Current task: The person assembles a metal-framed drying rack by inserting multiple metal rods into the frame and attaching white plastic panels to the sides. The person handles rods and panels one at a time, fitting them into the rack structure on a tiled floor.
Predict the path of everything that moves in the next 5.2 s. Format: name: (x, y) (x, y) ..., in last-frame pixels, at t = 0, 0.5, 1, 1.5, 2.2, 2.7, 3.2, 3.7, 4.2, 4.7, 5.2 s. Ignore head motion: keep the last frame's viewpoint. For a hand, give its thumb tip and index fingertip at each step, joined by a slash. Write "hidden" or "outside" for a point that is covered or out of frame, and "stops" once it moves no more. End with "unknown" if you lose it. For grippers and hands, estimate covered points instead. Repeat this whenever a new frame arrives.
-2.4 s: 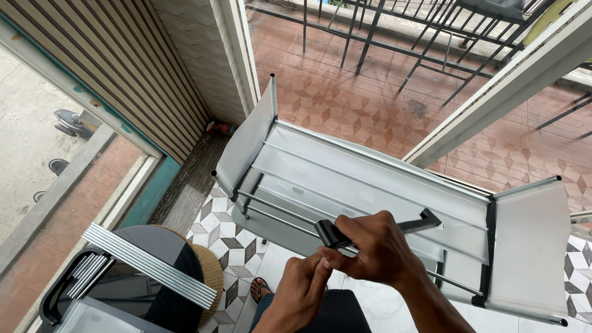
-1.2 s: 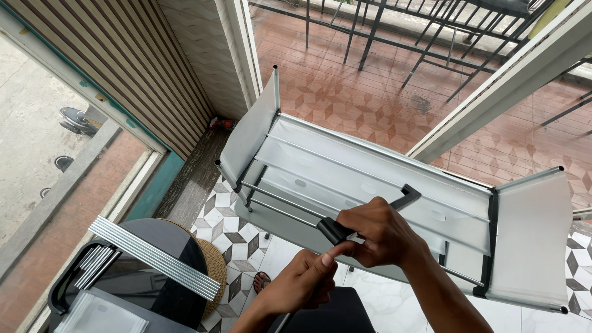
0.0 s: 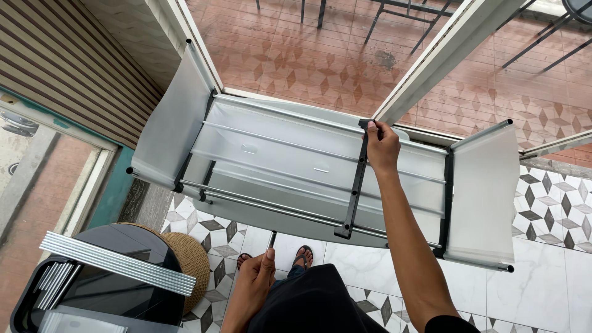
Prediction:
long metal rod: (271, 244) (263, 248) outside outside (93, 241) (160, 250) (153, 249) (146, 249) (138, 250) (134, 249) (134, 249)
left hand: (270, 250)/(265, 279) (262, 252)/(259, 280) outside outside outside (178, 306)/(182, 301) (187, 299)/(191, 295) (191, 300)/(195, 296) (175, 285)/(166, 286) (176, 279)/(165, 280) (174, 279)/(165, 280)
right hand: (370, 123)/(368, 126) (389, 146)/(387, 140) outside outside (131, 258)/(126, 252) (174, 252)/(174, 248) (174, 256)/(174, 250) (170, 256)/(171, 250) (164, 259)/(154, 249) (164, 260)/(148, 253) (165, 260)/(149, 252)

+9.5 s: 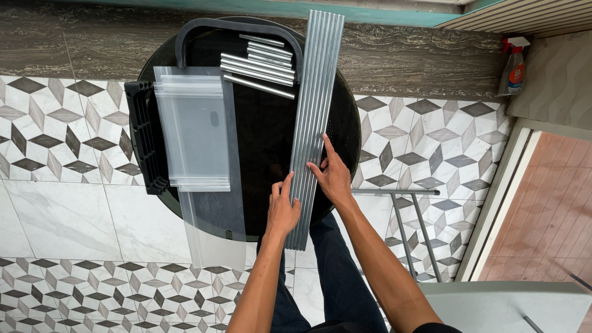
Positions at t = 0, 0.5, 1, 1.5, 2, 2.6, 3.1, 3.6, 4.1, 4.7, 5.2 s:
black plastic side bracket: hidden hidden hidden hidden outside outside outside outside outside outside (40, 305)
left hand: (296, 202)/(290, 174) (295, 202)/(288, 174) (286, 214)/(278, 185) (264, 283)/(263, 247) (236, 326)/(250, 299) outside outside outside outside outside outside/(83, 305)
right hand: (306, 166)/(327, 134) (306, 167)/(328, 134) (317, 183)/(342, 156) (308, 249)/(338, 222) outside outside outside outside outside outside (83, 296)/(101, 267)

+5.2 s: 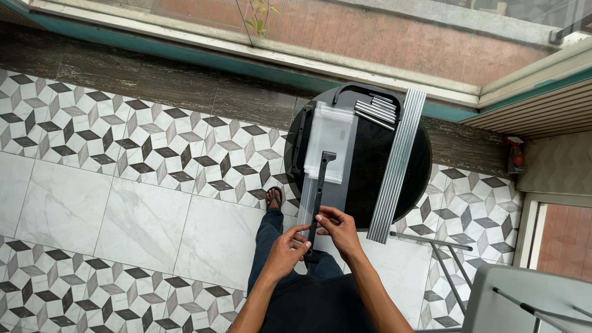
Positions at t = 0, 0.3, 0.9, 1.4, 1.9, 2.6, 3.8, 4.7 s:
black plastic side bracket: (317, 205) (305, 168) (306, 137) (305, 135) (304, 132) (304, 131) (315, 140) hidden
left hand: (309, 244)/(309, 227) (297, 205)/(298, 193) (299, 167)/(301, 150) (299, 164)/(301, 145) (298, 163)/(300, 143) (298, 164)/(300, 144) (291, 215)/(301, 208) outside
right hand: (318, 216)/(319, 208) (307, 181)/(308, 177) (306, 160)/(307, 156) (305, 159)/(307, 154) (304, 157)/(307, 152) (304, 159)/(307, 155) (325, 256)/(325, 249) outside

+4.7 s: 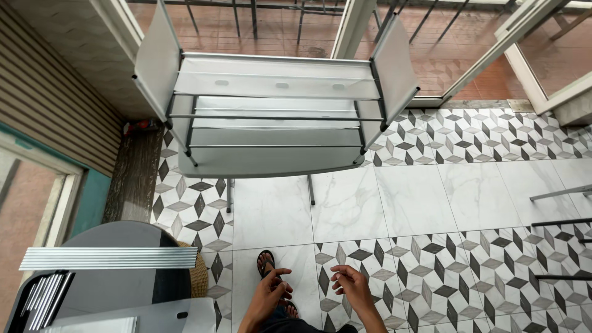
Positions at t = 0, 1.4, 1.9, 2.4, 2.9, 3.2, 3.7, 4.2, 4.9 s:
translucent white plastic panel: (395, 69) (395, 69) (395, 69) (395, 69) (395, 69) (388, 74) (385, 72) (378, 73) (374, 66)
left hand: (284, 281)/(290, 272) (364, 131)/(360, 145) unknown
right hand: (338, 275)/(331, 271) (383, 120)/(388, 119) (376, 129)/(379, 129) (380, 131)/(384, 130) (390, 120)/(400, 119) (390, 113)/(397, 113) (393, 109)/(396, 110) (389, 112)/(392, 111) (386, 108)/(392, 107)

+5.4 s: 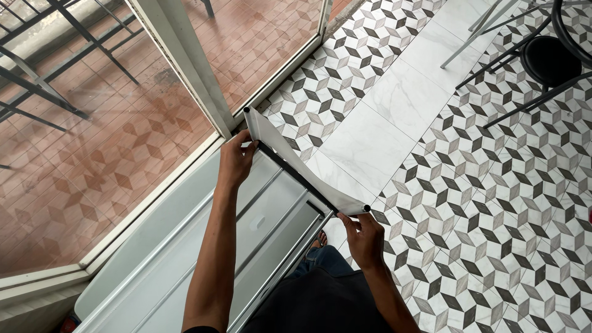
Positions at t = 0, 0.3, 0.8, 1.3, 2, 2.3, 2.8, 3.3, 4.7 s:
translucent white plastic panel: (301, 169) (303, 162) (302, 162) (306, 160) (306, 157) (309, 155) (317, 152) (319, 150) (310, 157)
left hand: (256, 141)/(258, 131) (254, 139)/(255, 128) (253, 136)/(254, 126) (254, 133)/(254, 126) (254, 130)/(253, 119) (253, 128)/(251, 114) (260, 121)/(258, 107) (261, 118)/(258, 105) (216, 178)/(214, 176)
right hand: (341, 215)/(342, 208) (342, 214)/(345, 207) (339, 215)/(344, 209) (340, 217)/(347, 210) (344, 219)/(351, 211) (345, 219)/(351, 210) (350, 217)/(357, 207) (352, 218)/(359, 207) (386, 199)/(383, 191)

